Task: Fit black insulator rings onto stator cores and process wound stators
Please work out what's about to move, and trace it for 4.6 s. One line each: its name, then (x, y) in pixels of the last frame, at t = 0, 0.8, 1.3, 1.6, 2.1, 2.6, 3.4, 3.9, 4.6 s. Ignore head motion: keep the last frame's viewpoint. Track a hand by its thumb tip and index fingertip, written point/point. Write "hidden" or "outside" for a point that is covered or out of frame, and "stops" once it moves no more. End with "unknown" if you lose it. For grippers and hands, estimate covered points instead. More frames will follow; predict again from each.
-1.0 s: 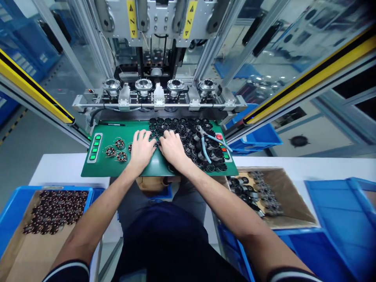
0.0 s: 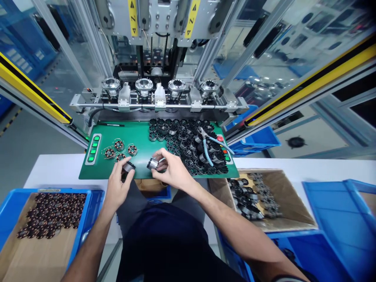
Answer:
bare stator core with black insulator: (128, 168) (127, 173) (126, 158) (125, 135) (106, 80) (111, 81) (113, 85) (107, 82) (107, 82)
bare stator core with black insulator: (154, 164) (145, 167) (145, 152) (145, 133) (146, 82) (147, 83) (142, 86) (141, 83) (141, 83)
copper-wound stator: (110, 154) (110, 154) (110, 154) (110, 154) (110, 154) (110, 154) (110, 154) (110, 154) (100, 155)
left hand: (133, 170)/(130, 162) (131, 174)/(127, 168) (130, 164)/(124, 151) (128, 142)/(123, 127) (106, 69)/(100, 75) (110, 75)/(104, 75) (113, 93)/(113, 82) (94, 110)/(83, 97) (108, 153)/(95, 145)
right hand: (151, 171)/(149, 160) (141, 174)/(141, 165) (139, 160)/(141, 146) (142, 141)/(143, 126) (142, 86)/(143, 77) (144, 89)/(143, 80) (143, 98)/(140, 82) (162, 91)/(163, 78) (233, 144)/(234, 140)

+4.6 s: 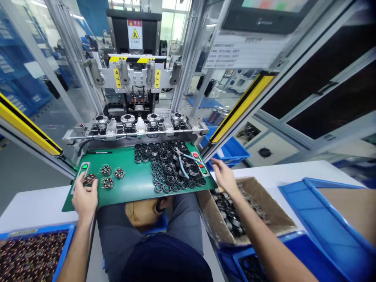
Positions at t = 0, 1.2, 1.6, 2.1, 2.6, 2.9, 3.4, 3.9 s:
copper-wound stator: (89, 181) (161, 234) (169, 219) (165, 224) (159, 228) (158, 229) (152, 231) (154, 231)
left hand: (98, 179)/(86, 173) (152, 245)/(160, 242) (155, 238)/(157, 243) (150, 221)/(152, 228) (151, 222)/(152, 229) (165, 249)/(154, 220) (160, 234)/(153, 222) (162, 230)/(158, 223)
right hand: (206, 160)/(207, 157) (162, 233)/(158, 223) (170, 219)/(168, 206) (168, 223)/(163, 209) (163, 230)/(159, 214) (160, 235)/(157, 211) (174, 212)/(175, 216) (164, 222)/(165, 225)

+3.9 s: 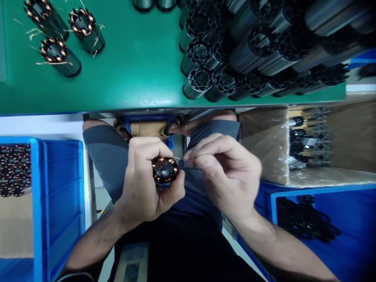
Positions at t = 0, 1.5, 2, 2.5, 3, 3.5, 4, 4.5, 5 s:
copper-wound stator: (164, 171) (181, 189) (175, 186) (171, 182) (159, 165) (124, 50) stops
copper-wound stator: (59, 56) (59, 56) (59, 56) (59, 56) (59, 56) (59, 56) (180, 169) (204, 157) (197, 175)
left hand: (181, 169)/(176, 158) (194, 200)/(196, 177) (182, 190)/(190, 178) (176, 187)/(186, 178) (165, 164)/(167, 166) (80, 74)/outside (172, 186)/(177, 183) (162, 168)/(166, 170) (173, 166)/(169, 164)
right hand: (191, 156)/(190, 160) (216, 191)/(206, 182) (209, 205)/(237, 197) (212, 205)/(235, 190) (214, 175)/(221, 182) (187, 194)/(182, 197) (174, 200)/(161, 155) (210, 167)/(198, 130) (198, 188)/(184, 139)

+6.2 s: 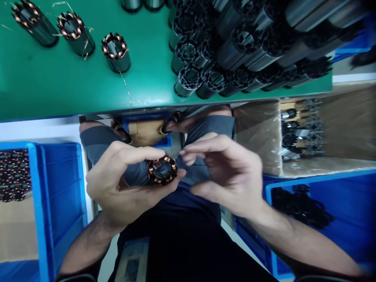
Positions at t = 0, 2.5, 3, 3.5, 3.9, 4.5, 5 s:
copper-wound stator: (162, 170) (176, 180) (176, 178) (156, 172) (90, 82) (92, 76) (92, 76)
copper-wound stator: (34, 23) (34, 23) (34, 23) (34, 23) (34, 23) (126, 140) (184, 156)
left hand: (178, 164)/(163, 155) (178, 186)/(189, 171) (180, 186)/(190, 171) (164, 175)/(162, 170) (75, 82)/(48, 66) (134, 146)/(51, 74) (152, 164)/(154, 169)
right hand: (181, 178)/(187, 152) (208, 198)/(227, 185) (211, 177)/(220, 173) (216, 184)/(229, 176) (186, 185)/(193, 191) (183, 169)/(169, 133) (188, 157)/(174, 139)

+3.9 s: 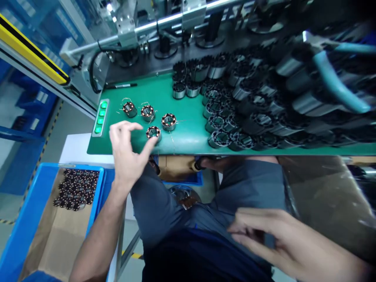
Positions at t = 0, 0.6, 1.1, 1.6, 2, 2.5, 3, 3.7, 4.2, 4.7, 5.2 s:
copper-wound stator: (129, 109) (183, 179) (225, 199) (229, 205) (221, 219) (223, 222) (209, 219) (207, 213) (198, 206) (223, 232) (229, 233)
left hand: (146, 135)/(137, 128) (184, 183)/(158, 146) (190, 200)/(192, 205) (211, 201)/(206, 205) (217, 215)/(216, 215) (234, 258)/(217, 202) (223, 221)/(210, 206) (227, 214)/(216, 205) (216, 211)/(217, 215) (230, 238)/(224, 220) (219, 238)/(248, 248)
right hand: (227, 231)/(236, 244) (225, 208)/(211, 178) (229, 200)/(215, 183) (228, 210)/(217, 186) (216, 224)/(203, 190) (222, 228)/(208, 183) (265, 193)/(258, 198) (229, 208)/(229, 203) (213, 214)/(218, 211) (229, 221)/(240, 239) (235, 248)/(256, 261)

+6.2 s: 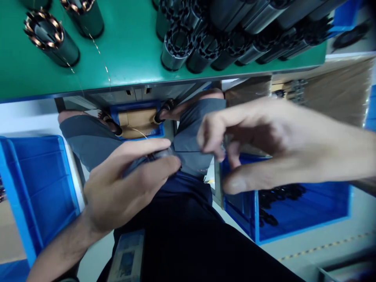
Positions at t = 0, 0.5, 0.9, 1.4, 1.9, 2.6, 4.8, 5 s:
copper-wound stator: (160, 159) (4, 105) outside outside stops
copper-wound stator: outside outside outside (169, 162) (175, 137) (171, 134) hidden (149, 158)
left hand: (165, 169)/(178, 163) (41, 113)/(13, 105) outside (142, 162)/(153, 155) (148, 161)/(160, 151) (160, 152)/(144, 142) unknown

